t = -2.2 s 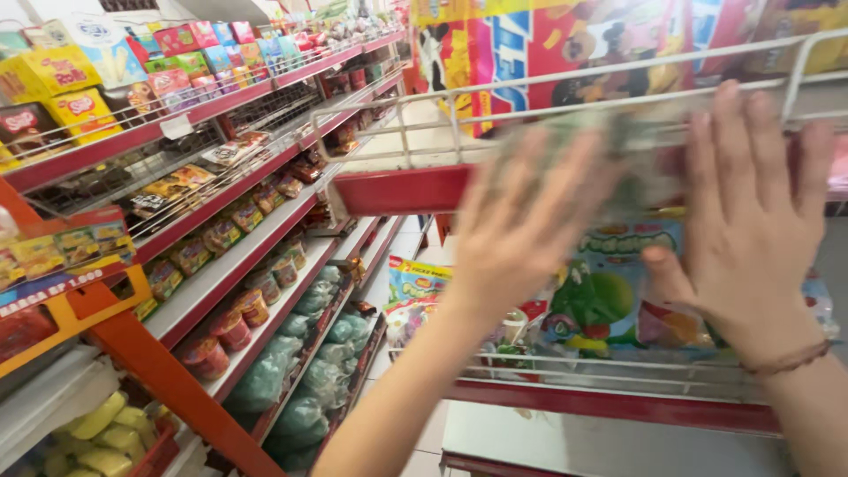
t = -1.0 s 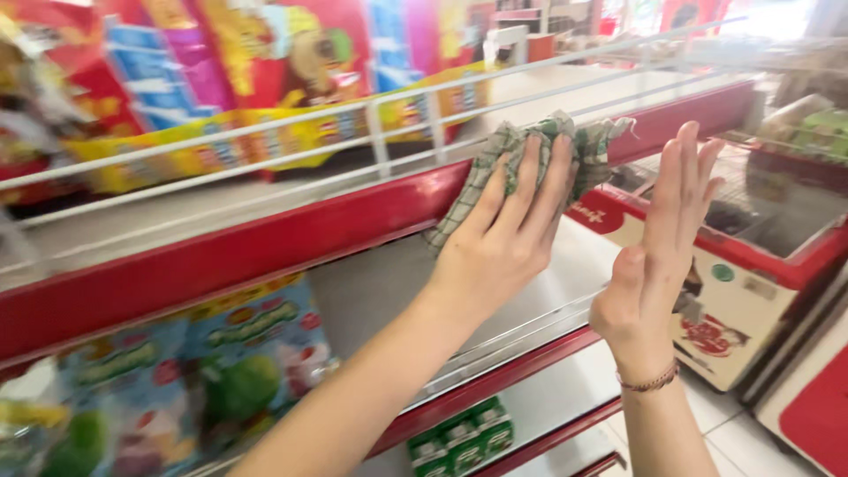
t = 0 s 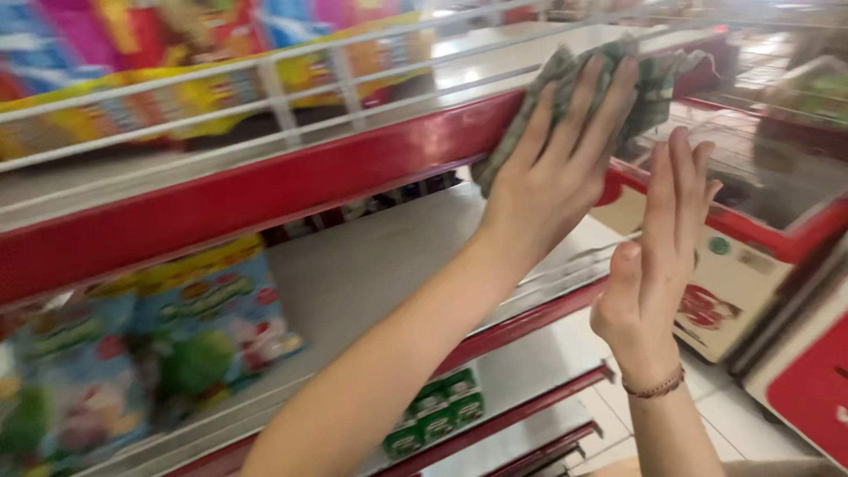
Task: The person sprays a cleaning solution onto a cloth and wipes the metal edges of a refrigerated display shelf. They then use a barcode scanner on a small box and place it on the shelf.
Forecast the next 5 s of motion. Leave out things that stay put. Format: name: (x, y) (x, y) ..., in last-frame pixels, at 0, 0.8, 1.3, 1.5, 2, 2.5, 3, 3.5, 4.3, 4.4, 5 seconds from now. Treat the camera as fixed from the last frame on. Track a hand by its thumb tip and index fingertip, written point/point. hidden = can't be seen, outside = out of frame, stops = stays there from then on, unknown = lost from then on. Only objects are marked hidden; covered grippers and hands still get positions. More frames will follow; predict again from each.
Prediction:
green checkered cloth: (583, 109) outside outside outside outside outside outside (288, 179) (754, 79) (702, 79) (475, 140)
left hand: (596, 149)/(615, 83) outside outside outside outside outside outside (278, 193)/(277, 122) (730, 102)/(781, 28) (725, 112)/(805, 30) (462, 205)/(487, 135)
right hand: (626, 237)/(660, 141) outside outside outside outside outside outside (432, 231)/(417, 192) (756, 195)/(800, 165) (758, 197)/(802, 173) (509, 230)/(556, 144)

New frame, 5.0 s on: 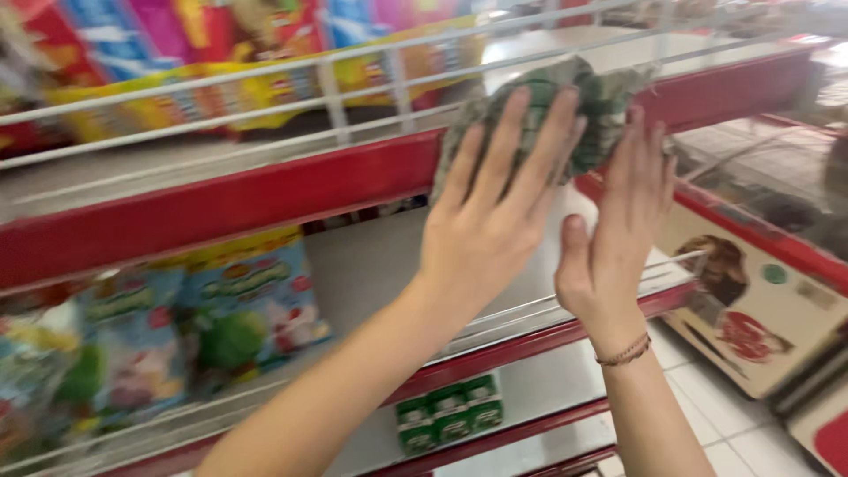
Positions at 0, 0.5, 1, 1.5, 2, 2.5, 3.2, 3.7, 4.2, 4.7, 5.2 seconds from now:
green checkered cloth: (550, 122) (91, 208) outside outside (65, 465) (141, 462) (365, 360) (589, 301) (692, 282) (621, 301) (283, 403)
left hand: (531, 182)/(562, 118) (144, 273)/(94, 205) outside outside outside/(61, 451) outside/(139, 458) (365, 394)/(371, 362) (577, 328)/(585, 301) (683, 307)/(696, 273) (615, 329)/(630, 294) (322, 415)/(276, 397)
right hand: (573, 208)/(627, 130) (179, 309)/(185, 204) outside outside outside/(180, 404) outside/(184, 394) (351, 399)/(397, 328) (661, 342)/(683, 306) (744, 354)/(743, 327) (676, 349)/(674, 320) (359, 416)/(360, 389)

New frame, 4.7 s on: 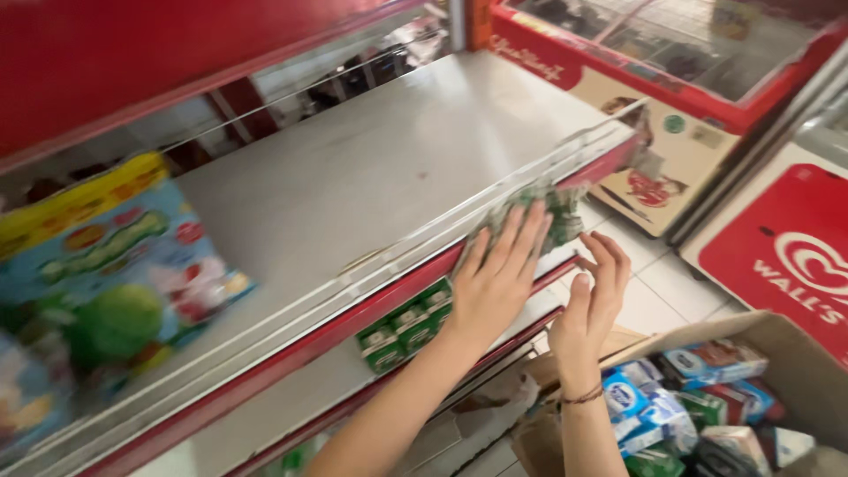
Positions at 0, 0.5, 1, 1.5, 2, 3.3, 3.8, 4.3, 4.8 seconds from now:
green checkered cloth: (530, 223) (157, 410) outside outside outside (294, 345) (542, 232) (639, 185) (569, 176)
left hand: (525, 254)/(539, 214) (216, 407)/(141, 409) outside outside outside (307, 375)/(298, 331) (546, 259)/(546, 221) (630, 209)/(650, 179) (565, 209)/(580, 165)
right hand: (584, 267)/(583, 235) (237, 418)/(232, 389) outside outside outside (391, 350)/(386, 329) (601, 290)/(610, 277) (679, 276)/(687, 258) (673, 272)/(676, 253)

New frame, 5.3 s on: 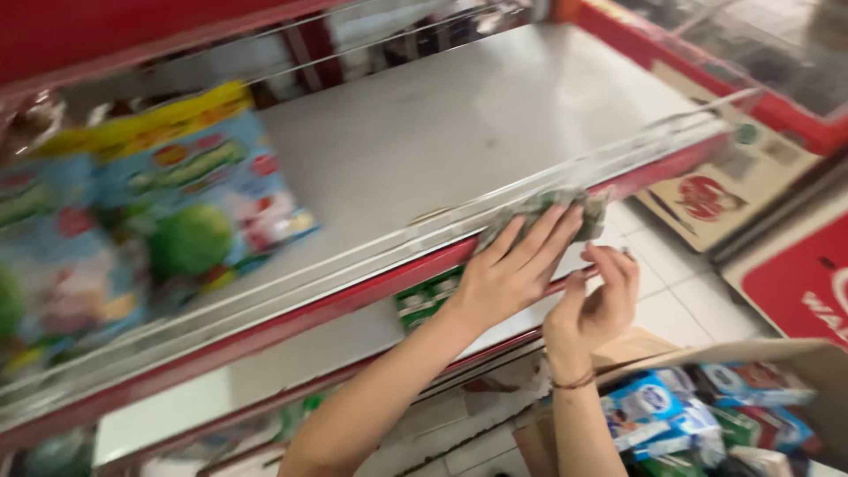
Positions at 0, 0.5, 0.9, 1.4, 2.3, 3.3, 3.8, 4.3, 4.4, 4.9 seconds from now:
green checkered cloth: (550, 219) (203, 372) outside outside (199, 463) outside (321, 413) (434, 352) (457, 349) (579, 302)
left hand: (559, 257)/(569, 215) (237, 382)/(219, 376) outside outside outside/(227, 453) outside (334, 434)/(329, 402) (451, 379)/(447, 343) (477, 374)/(474, 338) (584, 316)/(598, 291)
right hand: (576, 269)/(588, 249) (231, 426)/(208, 419) outside outside/(149, 459) outside/(239, 469) outside/(222, 476) (348, 440)/(339, 411) (463, 393)/(460, 366) (483, 387)/(481, 362) (559, 387)/(559, 364)

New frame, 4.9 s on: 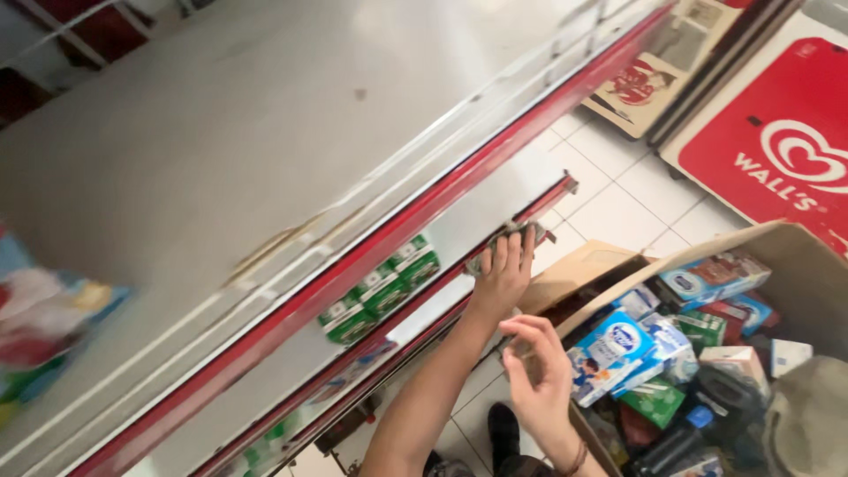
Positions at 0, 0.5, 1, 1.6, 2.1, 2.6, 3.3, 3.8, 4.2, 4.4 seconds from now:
green checkered cloth: (510, 244) (520, 237) (521, 226) (365, 358) (270, 454) outside outside outside outside (835, 414)
black barcode scanner: (702, 417) (702, 417) (702, 417) (702, 417) (702, 417) (702, 417) (702, 417) (702, 417) (691, 428) (687, 467)
left hand: (519, 257)/(527, 228) (538, 261)/(544, 231) (538, 237)/(554, 203) (390, 373)/(399, 341) (307, 465)/(310, 432) outside outside outside outside/(740, 437) outside/(662, 433)
right hand: (509, 352)/(504, 328) (523, 343)/(525, 323) (518, 346)/(517, 325) (402, 405)/(389, 388) outside outside outside outside (838, 449)/outside (804, 434)/(807, 401)

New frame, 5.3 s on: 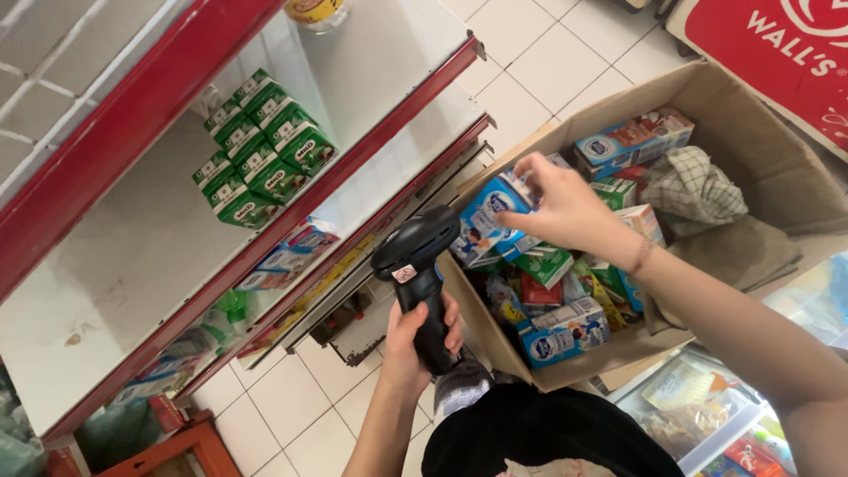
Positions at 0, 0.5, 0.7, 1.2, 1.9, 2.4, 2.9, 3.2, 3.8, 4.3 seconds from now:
black barcode scanner: (419, 272) (439, 271) (434, 271) (433, 285) (417, 315) (337, 326) (191, 417) (119, 451) outside (186, 474)
red drink carton: (541, 289) (541, 289) (541, 289) (535, 294) (527, 303) (442, 334) (313, 373) (283, 354) (249, 335) (256, 354)
blue and white milk carton: (490, 220) (626, 265) (594, 273) (594, 273) (594, 273) (594, 273) (594, 273) hidden hidden hidden
left hand: (420, 306)/(438, 294) (459, 303)/(453, 282) (456, 304)/(447, 282) (455, 322)/(442, 287) (458, 365)/(442, 291) (372, 388)/(374, 316) outside/(228, 387) outside/(168, 428) outside/(169, 471) outside/(161, 464)
right hand: (501, 220)/(516, 179) (591, 259)/(582, 223) (583, 259)/(577, 249) (537, 301)/(514, 298) (562, 348)/(585, 285) (504, 371)/(474, 307) (334, 409)/(321, 330) (297, 367)/(288, 339) (258, 378)/(259, 320) (277, 392)/(277, 325)

